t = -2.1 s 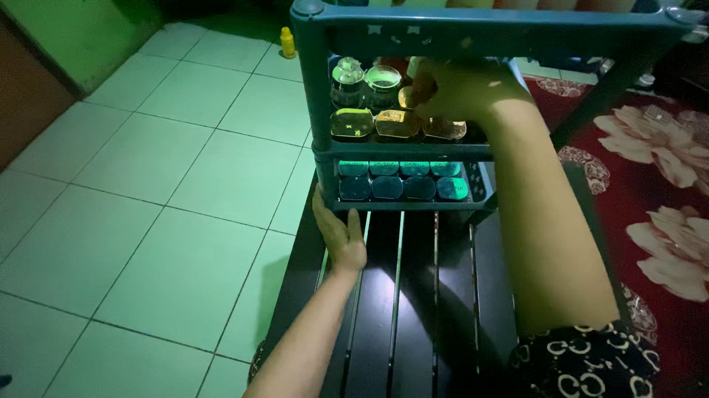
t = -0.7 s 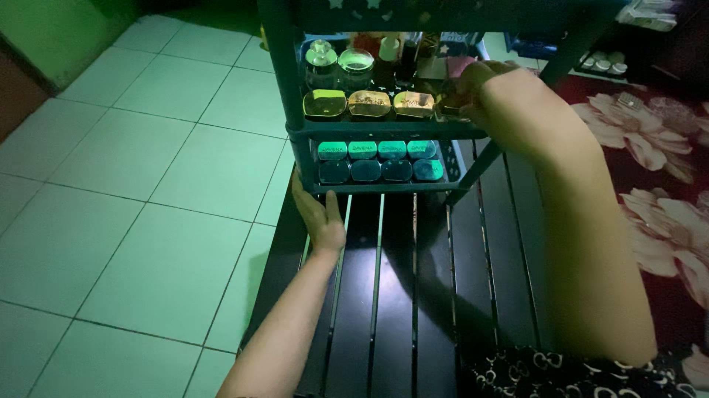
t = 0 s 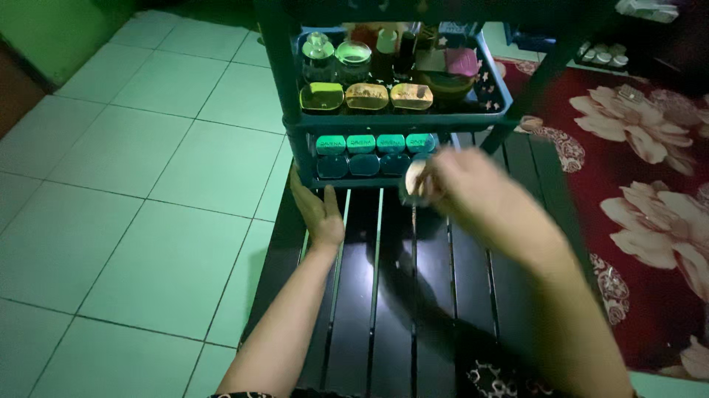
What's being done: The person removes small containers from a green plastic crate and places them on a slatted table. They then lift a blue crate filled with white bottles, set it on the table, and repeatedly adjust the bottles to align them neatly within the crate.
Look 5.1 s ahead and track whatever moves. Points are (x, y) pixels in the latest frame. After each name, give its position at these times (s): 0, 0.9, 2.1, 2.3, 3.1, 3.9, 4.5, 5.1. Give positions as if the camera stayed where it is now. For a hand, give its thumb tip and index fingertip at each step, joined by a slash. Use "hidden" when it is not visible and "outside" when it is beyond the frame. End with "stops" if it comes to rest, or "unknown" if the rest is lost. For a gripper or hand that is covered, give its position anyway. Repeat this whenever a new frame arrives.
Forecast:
small gold-lidded cosmetic jar: (417, 181) (411, 229) stops
left hand: (330, 185)/(295, 166) (328, 186)/(294, 164) (329, 186)/(295, 164) (327, 185)/(294, 164) (327, 183)/(294, 165) (359, 194)/(314, 170) (400, 257)/(379, 219) (398, 258)/(371, 225)
right hand: (433, 200)/(434, 184) (457, 124)/(458, 113) (477, 98)/(482, 95) (475, 104)/(477, 102) (392, 69)/(386, 44) (465, 113)/(463, 112) (455, 92)/(451, 89) (468, 91)/(464, 65)

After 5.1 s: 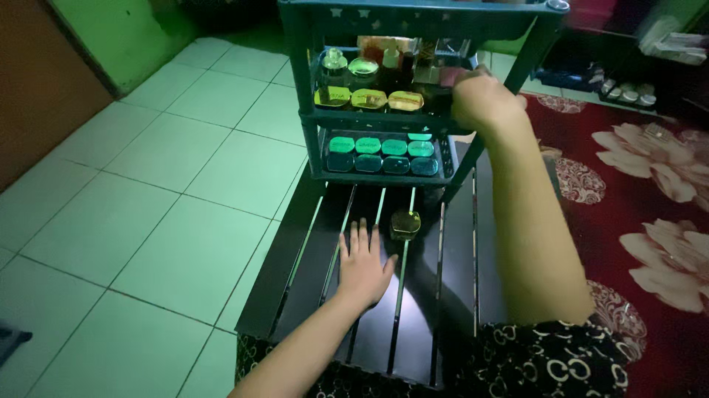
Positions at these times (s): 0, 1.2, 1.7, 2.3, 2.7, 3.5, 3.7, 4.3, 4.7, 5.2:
small gold-lidded cosmetic jar: (404, 224) (404, 224) (404, 224) (408, 233) (410, 231) (456, 110) (457, 97) (452, 103) stops
right hand: (466, 108)/(465, 87) (414, 81)/(409, 72) (438, 133)/(437, 125) (403, 250)/(407, 223) (407, 244)/(410, 221) (469, 130)/(472, 82) (478, 115)/(477, 62) (475, 122)/(460, 84) (473, 122)/(455, 85) (475, 121)/(458, 96)

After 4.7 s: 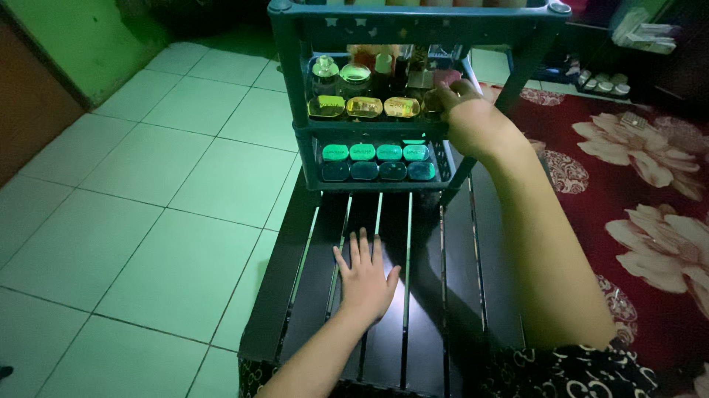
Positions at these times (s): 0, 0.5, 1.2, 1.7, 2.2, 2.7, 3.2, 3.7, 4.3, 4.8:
right hand: (459, 123)/(438, 87) (460, 121)/(442, 97) (423, 143)/(430, 105) (410, 148)/(427, 106) (408, 142)/(424, 105) (382, 138)/(395, 102) (348, 140)/(356, 101) (345, 140)/(353, 100) (326, 140)/(326, 103) (375, 141)/(395, 98)

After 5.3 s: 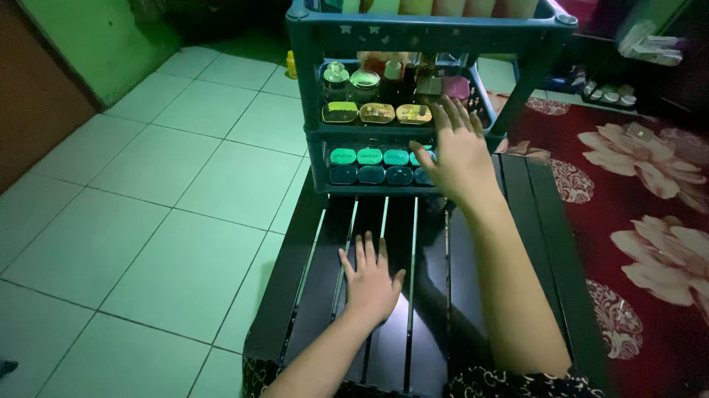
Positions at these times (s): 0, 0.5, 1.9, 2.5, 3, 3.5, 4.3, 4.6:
left hand: (403, 272)/(379, 238) (403, 273)/(380, 238) (396, 255)/(377, 222) (418, 274)/(394, 228) (417, 297)/(393, 251) (388, 329)/(377, 282) (386, 132)/(341, 65) (386, 130)/(349, 63)
right hand: (412, 144)/(437, 101) (422, 150)/(443, 109) (408, 251)/(427, 219) (429, 267)/(447, 226) (426, 294)/(440, 258) (430, 310)/(429, 282) (550, 113)/(555, 75) (512, 74)/(518, 28)

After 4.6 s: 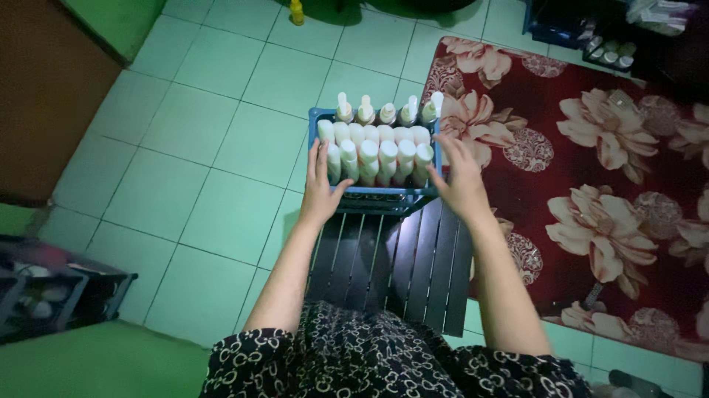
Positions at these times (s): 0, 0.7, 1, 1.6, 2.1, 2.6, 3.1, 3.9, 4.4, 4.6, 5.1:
white bottle with round cap: (422, 163) (435, 157) (432, 158) (427, 162) (427, 162) (429, 160) (445, 156) (439, 155) (432, 155) (432, 154) (423, 144)
left hand: (352, 182)/(324, 141) (341, 177)/(325, 145) (340, 177)/(325, 146) (342, 183)/(317, 146) (342, 189)/(315, 150) (341, 190)/(317, 152) (342, 191)/(318, 152) (341, 191)/(317, 154) stops
right hand: (430, 169)/(438, 138) (431, 161)/(441, 143) (427, 163)/(438, 145) (425, 176)/(439, 144) (454, 164)/(458, 137) (422, 176)/(434, 154) (437, 173)/(446, 165) (429, 174)/(439, 166) (423, 175)/(435, 166) (422, 176)/(434, 168) (449, 159)/(457, 145)

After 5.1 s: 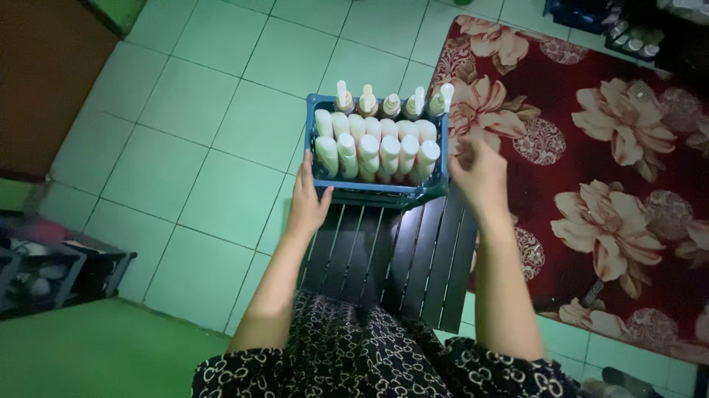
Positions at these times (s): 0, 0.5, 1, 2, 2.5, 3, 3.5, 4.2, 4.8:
left hand: (331, 187)/(305, 150) (324, 204)/(310, 176) stops
right hand: (450, 157)/(459, 142) (416, 131)/(421, 119) (334, 153)/(320, 128) (337, 152)/(316, 129) (354, 147)/(340, 124) (356, 147)/(345, 129) (360, 144)/(344, 116) (378, 148)/(362, 124) (397, 149)/(384, 126)

